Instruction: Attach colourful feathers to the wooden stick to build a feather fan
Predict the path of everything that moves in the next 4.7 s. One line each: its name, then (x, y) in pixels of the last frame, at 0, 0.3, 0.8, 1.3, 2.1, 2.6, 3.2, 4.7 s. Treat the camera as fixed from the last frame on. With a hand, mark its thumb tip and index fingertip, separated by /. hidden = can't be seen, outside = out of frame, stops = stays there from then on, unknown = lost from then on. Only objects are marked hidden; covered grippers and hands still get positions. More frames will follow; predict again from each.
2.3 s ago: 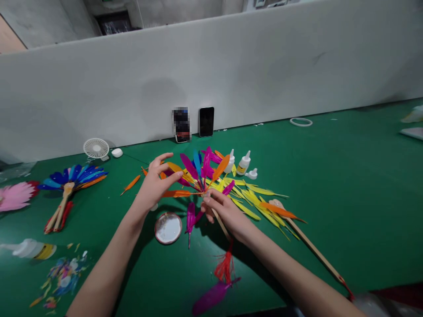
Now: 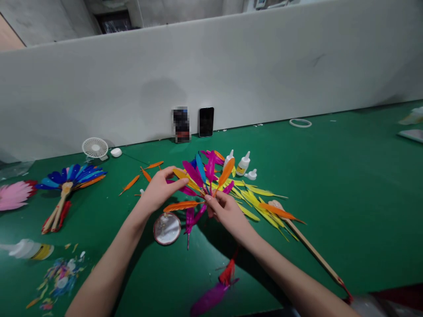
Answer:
left hand: (190, 179)/(187, 178) (192, 179)/(190, 178) (192, 181)/(191, 178) (195, 184)/(194, 182) (196, 183)/(196, 183) stops
right hand: (202, 194)/(212, 207) (202, 194)/(211, 207) (203, 196)/(205, 196) (205, 199)/(210, 199) (207, 200)/(214, 203) (208, 201)/(211, 205) (207, 200)/(213, 205) (205, 199)/(211, 202)

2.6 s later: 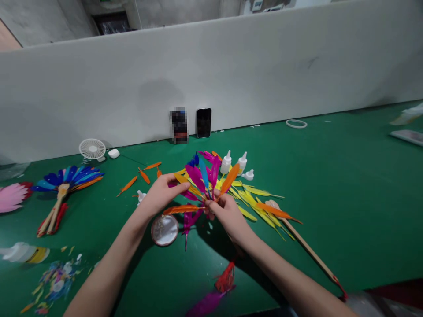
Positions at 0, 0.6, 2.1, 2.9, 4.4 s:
feather fan with wooden handle and red tassel: (208, 196) (208, 196) (207, 196) (207, 197) (209, 188)
golden yellow feather: (185, 181) (185, 181) (184, 181) (184, 182) (199, 163)
left hand: (192, 184)/(192, 185) (192, 184)/(191, 186) (194, 185)/(193, 186) (194, 184)/(193, 186) (177, 165)/(175, 162)
right hand: (205, 201)/(209, 206) (205, 201)/(211, 206) (203, 200)/(209, 202) (202, 200)/(209, 208) (204, 192)/(207, 193)

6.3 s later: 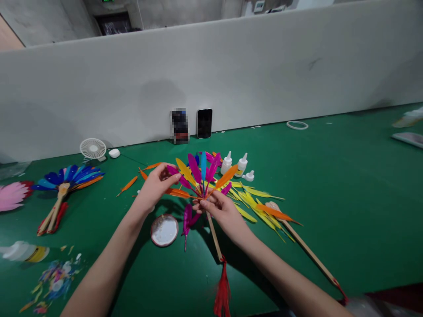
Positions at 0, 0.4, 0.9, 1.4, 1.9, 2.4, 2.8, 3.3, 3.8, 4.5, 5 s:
feather fan with wooden handle and red tassel: (203, 195) (214, 186) (210, 188) (205, 187) (205, 187) (206, 187) (205, 187) (206, 188) (206, 194) stops
golden yellow feather: (186, 173) (204, 161) (195, 163) (192, 163) (192, 163) (193, 163) (193, 163) (194, 164) (188, 173) (182, 177) (183, 179)
left hand: (184, 174)/(178, 171) (189, 174)/(187, 172) (205, 189)/(204, 191) (202, 185)/(199, 189) (202, 186)/(200, 189) (203, 186)/(199, 189) (202, 186)/(199, 189) (201, 183)/(198, 185) (187, 176)/(180, 162) (190, 176)/(185, 179) (190, 179)/(185, 183)
right hand: (199, 199)/(200, 195) (209, 190)/(216, 192) (206, 192)/(212, 193) (201, 197)/(204, 194) (203, 193)/(204, 195) (204, 192)/(203, 193) (203, 192)/(202, 193) (204, 192)/(203, 196) (203, 195)/(207, 194) (203, 201)/(204, 198) (203, 201)/(206, 199)

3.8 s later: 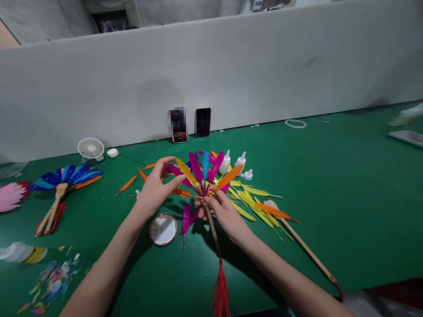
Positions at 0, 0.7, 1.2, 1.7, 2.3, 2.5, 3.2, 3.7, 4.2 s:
golden yellow feather: (186, 173) (180, 177) (181, 178) (182, 179) (183, 180) stops
left hand: (185, 175)/(177, 161) (188, 176)/(183, 178) (188, 178)/(183, 182) (189, 179)/(183, 183) (192, 181)/(188, 182) stops
right hand: (201, 194)/(205, 193) (201, 200)/(203, 197) (201, 200)/(204, 198) (201, 198)/(206, 201) stops

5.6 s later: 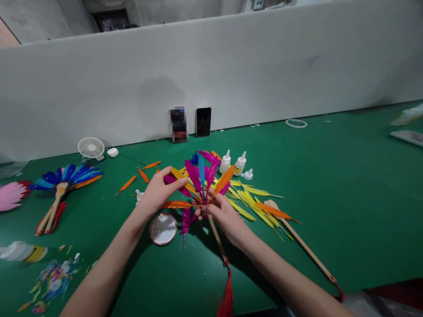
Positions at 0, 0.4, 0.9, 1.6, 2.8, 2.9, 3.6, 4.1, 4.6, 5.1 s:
feather fan with wooden handle and red tassel: (204, 197) (210, 187) (211, 184) (200, 190) (197, 182) (199, 183) (199, 180) (197, 180) (200, 179) (200, 183)
golden yellow feather: (182, 178) (198, 162) (197, 159) (178, 171) (178, 161) (184, 156) (202, 153) (201, 154) (206, 152) (177, 164)
left hand: (189, 177)/(182, 178) (151, 159)/(159, 154) (206, 189)/(201, 187) (198, 185)/(197, 192) (203, 186)/(200, 192) (207, 189)/(204, 192) (204, 188)/(198, 189) (192, 183)/(189, 189) (198, 185)/(194, 186) (208, 193)/(206, 193)
right hand: (200, 206)/(201, 199) (207, 195)/(213, 185) (210, 192)/(214, 180) (199, 199)/(206, 193) (197, 199)/(199, 194) (200, 196)/(199, 193) (198, 200)/(198, 196) (198, 199)/(199, 197) (198, 198)/(200, 194) (202, 199)/(210, 199)

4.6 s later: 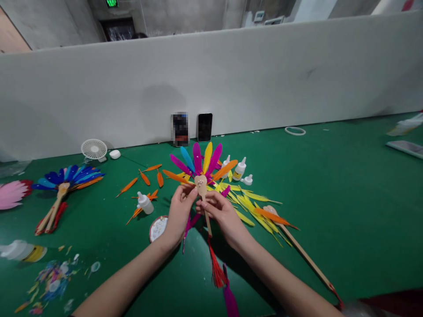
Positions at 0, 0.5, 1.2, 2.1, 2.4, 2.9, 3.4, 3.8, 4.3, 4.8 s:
feather fan with wooden handle and red tassel: (201, 182) (202, 187) (208, 186) (201, 193) (201, 193) (201, 193) (201, 193) (209, 186) (209, 185) (204, 187)
golden yellow feather: (208, 157) (179, 167) (190, 166) (177, 176) (177, 176) (177, 176) (177, 176) (193, 163) (195, 161) (186, 165)
left hand: (199, 189)/(195, 189) (209, 196)/(207, 197) (185, 177)/(177, 169) (180, 172)/(178, 170) (180, 173)/(178, 171) (180, 173)/(179, 172) (181, 173)/(179, 174) (169, 161)/(168, 159) (209, 194)/(207, 192) (192, 179)/(189, 182)
right hand: (199, 201)/(201, 197) (203, 202)/(211, 202) (207, 197)/(208, 193) (201, 202)/(203, 200) (201, 202)/(203, 201) (201, 202)/(204, 202) (200, 202)/(203, 202) (208, 192)/(210, 192) (208, 194)/(211, 194) (204, 197)/(208, 197)

